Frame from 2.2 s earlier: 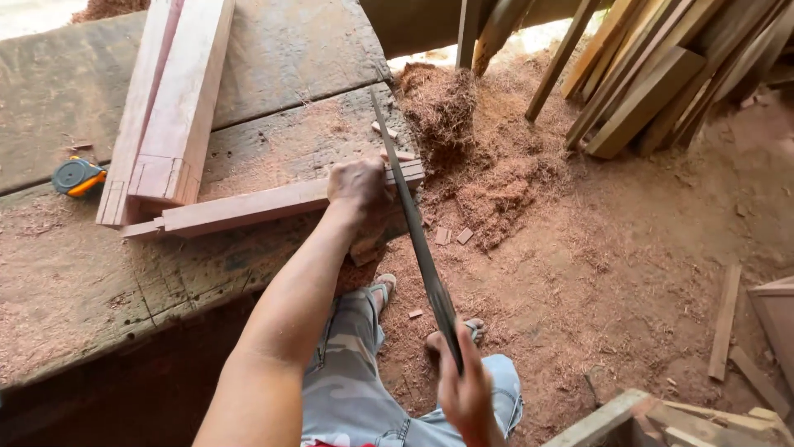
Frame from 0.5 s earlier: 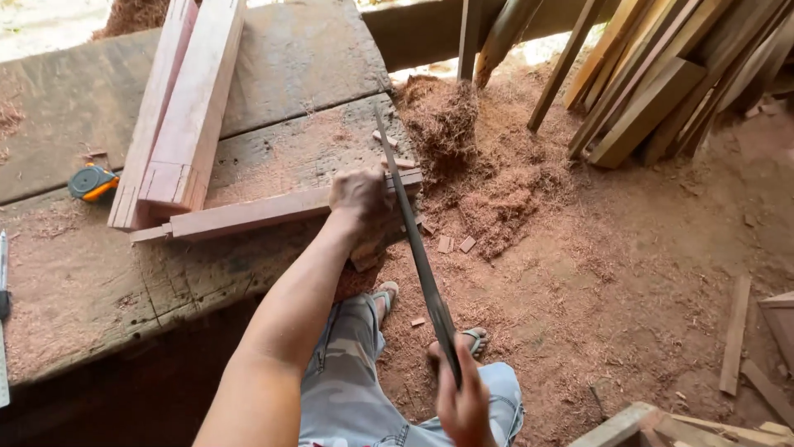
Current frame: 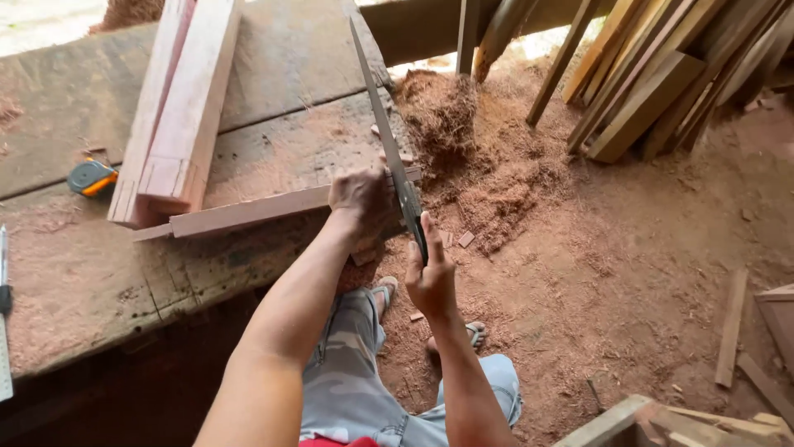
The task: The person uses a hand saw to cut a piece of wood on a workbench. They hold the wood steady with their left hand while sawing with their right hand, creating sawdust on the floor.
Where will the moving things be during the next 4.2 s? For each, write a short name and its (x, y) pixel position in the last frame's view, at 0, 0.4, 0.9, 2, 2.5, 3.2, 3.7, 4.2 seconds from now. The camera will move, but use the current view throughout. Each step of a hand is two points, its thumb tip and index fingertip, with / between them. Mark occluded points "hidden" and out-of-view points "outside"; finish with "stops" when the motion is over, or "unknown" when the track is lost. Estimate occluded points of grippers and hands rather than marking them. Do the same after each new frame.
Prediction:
hand saw with dark handle: (390, 147) (440, 298) (406, 188) (420, 244) (474, 303) (466, 343) (475, 328) (486, 309)
pinkish wooden rail with tenon: (278, 206) (286, 212) (287, 209) (285, 215) (295, 210) (300, 219) (312, 211) (313, 215)
left hand: (393, 188)/(383, 182) (392, 194)/(381, 185) (392, 195)/(382, 185) (394, 197)/(377, 185) (392, 200)/(384, 191) (367, 223)/(359, 181) (354, 228)/(333, 183) (395, 183)/(381, 175)
right hand: (420, 250)/(431, 221) (475, 433)/(490, 408) (435, 295)/(449, 265) (445, 358)/(462, 334) (488, 427)/(510, 401) outside/(501, 432) unknown

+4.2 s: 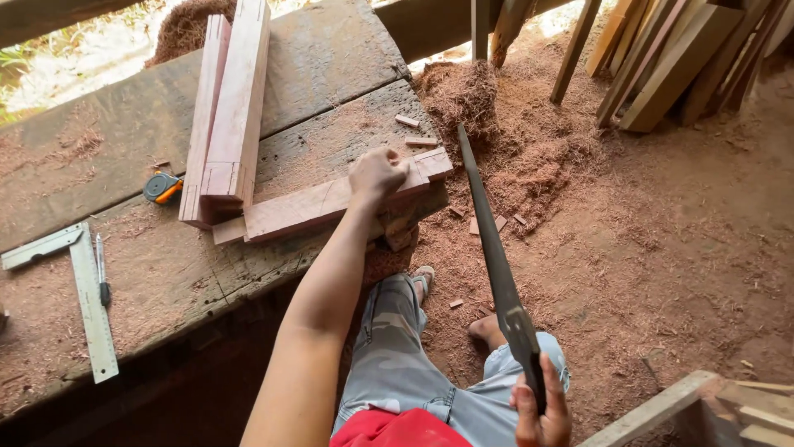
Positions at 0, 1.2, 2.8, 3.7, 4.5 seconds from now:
hand saw with dark handle: (500, 271) (434, 232) hidden (482, 282) (426, 197)
pinkish wooden rail with tenon: (333, 199) (316, 211) (315, 212) (316, 213) (314, 220)
left hand: (407, 162)/(393, 155) (401, 164)/(394, 171) (399, 165)/(397, 172) (405, 216)/(391, 174) (410, 221)/(391, 175)
right hand: (521, 390)/(545, 357) (468, 339)/(481, 296) unknown

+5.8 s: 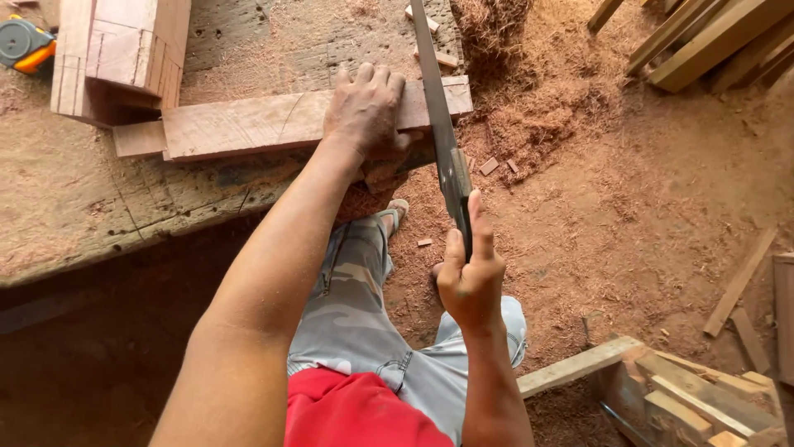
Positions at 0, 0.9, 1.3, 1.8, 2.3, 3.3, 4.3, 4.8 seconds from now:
hand saw with dark handle: (438, 112) (454, 227) (436, 59) (443, 126) (455, 224) (436, 48) (443, 176) (431, 11)
right hand: (454, 244)/(479, 203) (474, 361)/(498, 330) (451, 199)/(473, 159) (455, 270)/(480, 235) (470, 333)/(495, 305) (448, 190)/(474, 151) (454, 308)/(480, 277) (443, 156)/(467, 116)

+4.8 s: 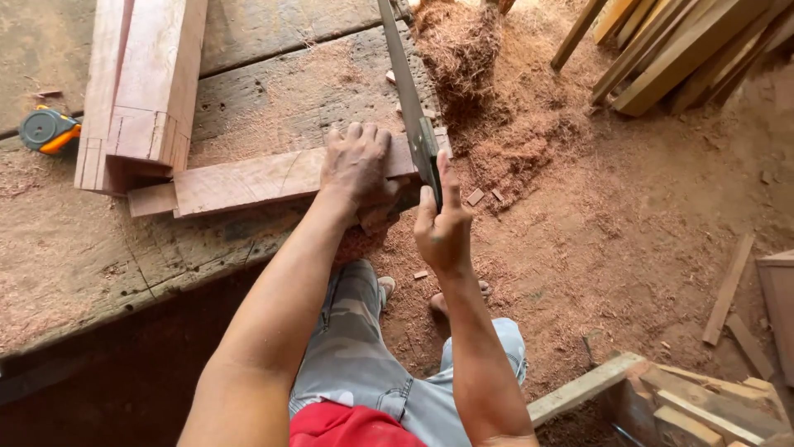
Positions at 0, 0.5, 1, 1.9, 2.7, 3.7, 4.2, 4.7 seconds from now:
hand saw with dark handle: (404, 81) (438, 208) (439, 209) (425, 90) (422, 96) (411, 98) (420, 121) (412, 106)
pinkish wooden rail with tenon: (292, 174) (298, 174) (302, 172) (311, 154) (312, 165) (299, 156) stops
left hand: (395, 188)/(383, 144) (401, 190)/(387, 143) (399, 185)/(390, 140) (400, 172)/(392, 129) (400, 180)/(392, 134) (395, 176)/(386, 132) (397, 184)/(387, 133) (396, 182)/(383, 128)
right hand: (430, 200)/(447, 162) (467, 337)/(485, 308) (462, 335)/(481, 305) (437, 187)/(457, 149) (432, 186)/(451, 153) (433, 210)/(452, 173) (438, 256)/(452, 228) (428, 212)/(449, 176)

